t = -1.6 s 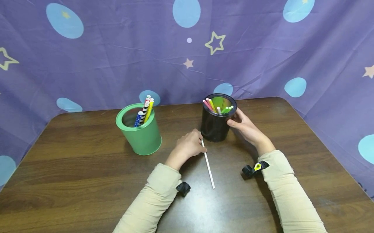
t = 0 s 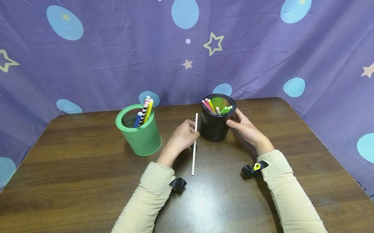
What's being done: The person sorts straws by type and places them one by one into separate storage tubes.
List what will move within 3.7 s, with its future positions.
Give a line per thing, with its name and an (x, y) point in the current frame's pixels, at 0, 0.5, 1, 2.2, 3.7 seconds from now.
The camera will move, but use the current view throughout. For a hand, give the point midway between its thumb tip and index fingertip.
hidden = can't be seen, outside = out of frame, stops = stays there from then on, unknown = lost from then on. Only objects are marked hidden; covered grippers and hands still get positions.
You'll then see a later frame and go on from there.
white straw: (195, 144) (195, 136) (195, 121) (191, 101) (212, 106)
left hand: (192, 129) (190, 121) (189, 109) (187, 99) (200, 105)

